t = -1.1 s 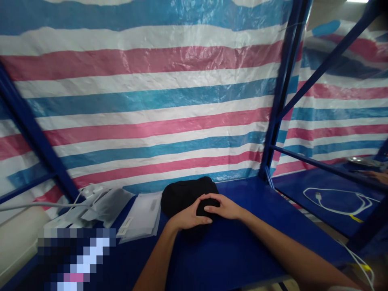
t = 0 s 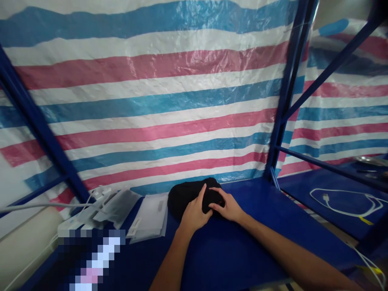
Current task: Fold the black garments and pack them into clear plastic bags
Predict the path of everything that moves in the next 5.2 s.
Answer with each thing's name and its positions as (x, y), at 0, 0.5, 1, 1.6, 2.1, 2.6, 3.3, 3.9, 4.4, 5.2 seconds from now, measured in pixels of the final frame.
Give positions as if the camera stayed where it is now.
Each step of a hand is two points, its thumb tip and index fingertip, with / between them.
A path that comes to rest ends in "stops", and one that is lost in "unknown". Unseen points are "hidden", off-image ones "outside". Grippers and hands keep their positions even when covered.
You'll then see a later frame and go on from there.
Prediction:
black garment: (212, 201) (213, 203) (213, 204) (215, 206) (214, 201) (212, 200) (213, 201) (220, 192) (219, 193) (213, 206)
clear plastic bag: (150, 215) (150, 215) (150, 215) (150, 215) (150, 215) (150, 215) (150, 215) (147, 210) (147, 210) (190, 194)
left hand: (211, 211)/(204, 184) (212, 213)/(208, 186) (218, 221)/(212, 191) (214, 217)/(208, 185) (212, 213)/(206, 184) (213, 200)/(201, 184) (217, 204)/(207, 184) (164, 208)/(165, 203) (165, 206)/(161, 198) (186, 195)/(191, 192)
right hand: (210, 206)/(209, 190) (210, 212)/(210, 189) (213, 210)/(213, 195) (214, 221)/(210, 197) (214, 210)/(213, 193) (219, 200)/(215, 196) unknown

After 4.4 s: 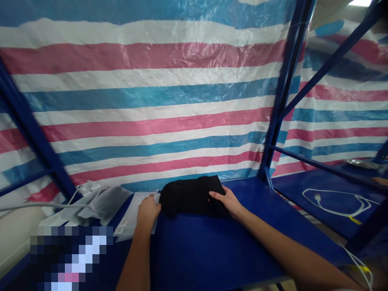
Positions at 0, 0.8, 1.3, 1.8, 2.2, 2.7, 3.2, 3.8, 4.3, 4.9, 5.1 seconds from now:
black garment: (212, 191) (205, 205) (204, 208) (207, 201) (213, 191) (211, 194) (211, 208) (218, 205) (211, 212) (206, 207) (205, 206)
clear plastic bag: (137, 208) (181, 191) (178, 197) (189, 192) (189, 187) (189, 192) (191, 191) (199, 188) (196, 208) stops
left hand: (157, 204)/(153, 196) (178, 192)/(184, 190) (193, 198)/(198, 197) (186, 195)/(190, 195) (173, 192)/(175, 192) (178, 196)/(182, 196) (186, 202)/(195, 195) (205, 211)/(216, 197) (193, 191)/(182, 177) (196, 192)/(194, 190) (196, 194)/(196, 191)
right hand: (211, 193)/(211, 190) (204, 217)/(198, 196) (203, 224)/(196, 199) (204, 211)/(202, 193) (211, 197)/(211, 184) (208, 204)/(208, 190) (206, 207)/(201, 203) (210, 190)/(208, 193) (202, 209)/(199, 198) (201, 212)/(197, 197) (204, 212)/(199, 194)

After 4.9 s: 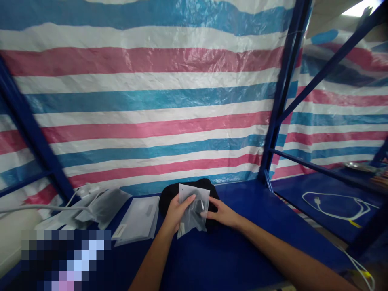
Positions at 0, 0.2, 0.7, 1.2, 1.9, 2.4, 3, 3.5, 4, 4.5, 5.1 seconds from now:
black garment: (206, 210) (206, 209) (200, 209) (198, 207) (199, 213) (200, 206) (198, 203) (195, 208) (188, 195) (193, 198) (197, 196)
clear plastic bag: (193, 209) (194, 210) (191, 209) (193, 209) (195, 216) (197, 207) (195, 204) (194, 209) (187, 194) (191, 196) (195, 195)
left hand: (196, 195)/(194, 193) (197, 197)/(196, 194) (194, 195)/(193, 194) (195, 196)/(195, 195) (195, 196)/(194, 196) (199, 201)/(198, 196) (197, 196)/(194, 192) (197, 200)/(195, 196) (188, 194)/(185, 186) (197, 208)/(202, 192) (198, 198)/(199, 198)
right hand: (202, 216)/(197, 200) (204, 216)/(200, 197) (204, 212)/(202, 200) (203, 206)/(209, 198) (206, 222)/(204, 209) (206, 208)/(208, 203) (209, 199)/(208, 198) (205, 218)/(201, 215) (210, 198)/(209, 198) (207, 203)/(205, 204) (211, 195)/(212, 198)

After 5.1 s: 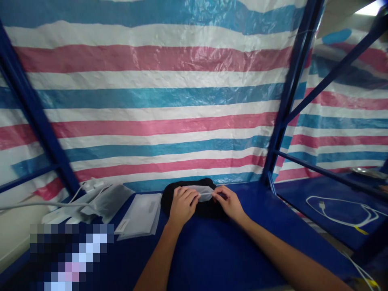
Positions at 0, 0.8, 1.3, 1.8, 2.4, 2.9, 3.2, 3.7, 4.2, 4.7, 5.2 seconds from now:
black garment: (199, 194) (199, 192) (121, 192) (127, 193) (125, 199) stops
clear plastic bag: (197, 193) (198, 192) (121, 191) (127, 192) (125, 197) stops
black garment: hidden hidden (188, 193) (188, 193) (188, 193) (196, 192) (194, 192) (193, 193) (192, 196) (193, 201) (192, 203)
left hand: (199, 196)/(201, 196) (189, 191)/(191, 190) (118, 188)/(118, 194) (123, 206)/(125, 194) (182, 208)/(190, 198) (179, 215)/(186, 197) (180, 210)/(184, 201) (178, 199)/(179, 194) (181, 207)/(182, 204) (187, 215)/(190, 209) (171, 223)/(187, 212)
right hand: (213, 194)/(213, 197) (220, 187)/(220, 185) (210, 200)/(209, 195) (205, 206)/(204, 204) (216, 202)/(211, 200) (226, 197)/(220, 195) (224, 197)/(221, 197) (217, 208)/(214, 196) (187, 210)/(185, 210) (187, 210)/(186, 214) (218, 221)/(211, 214)

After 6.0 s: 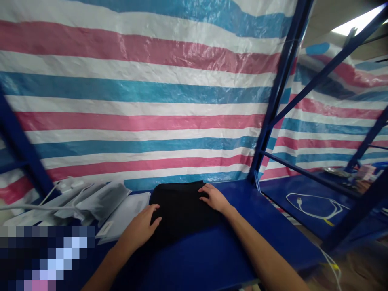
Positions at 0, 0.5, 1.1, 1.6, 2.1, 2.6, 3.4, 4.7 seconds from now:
black garment: (180, 216) (179, 234) (185, 235) (189, 231) (177, 223) (186, 206) (181, 206) (181, 205)
left hand: (160, 215)/(160, 207) (159, 273)/(167, 246) (166, 257)/(170, 229) (202, 228)/(196, 214) (190, 219)/(184, 204) (172, 215)/(183, 210) (175, 208)/(179, 206) (177, 208)/(179, 203)
right hand: (203, 197)/(199, 192) (190, 220)/(191, 212) (193, 198)/(192, 201) (203, 188)/(203, 192) (202, 192)/(202, 195) (194, 217)/(194, 187) (187, 206)/(187, 204) (183, 209)/(182, 203)

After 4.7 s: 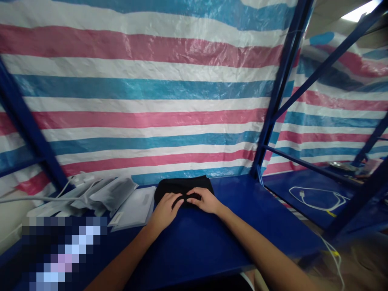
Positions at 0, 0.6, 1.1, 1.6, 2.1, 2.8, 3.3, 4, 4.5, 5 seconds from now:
black garment: (185, 197) (185, 196) (184, 196) (184, 195) (196, 187) (196, 187) (185, 199) (182, 206) (184, 199) (194, 196)
clear plastic bag: (135, 208) (135, 208) (135, 208) (135, 208) (142, 205) (145, 203) (169, 190) (164, 192) (173, 188) (172, 189)
left hand: (181, 200)/(183, 196) (181, 196)/(185, 192) (182, 203)/(179, 184) (186, 202)/(182, 190) (153, 194)/(150, 189) (145, 200)/(149, 188) (165, 192)/(171, 187) (177, 197)/(184, 197) (168, 191)/(171, 191) (162, 190)/(164, 189)
right hand: (188, 201)/(186, 195) (189, 198)/(184, 187) (188, 205)/(188, 191) (188, 206)/(186, 191) (195, 192)/(195, 187) (194, 194)/(195, 188) (190, 208)/(183, 194) (187, 215)/(178, 200) (194, 203)/(185, 190) (200, 200)/(192, 186)

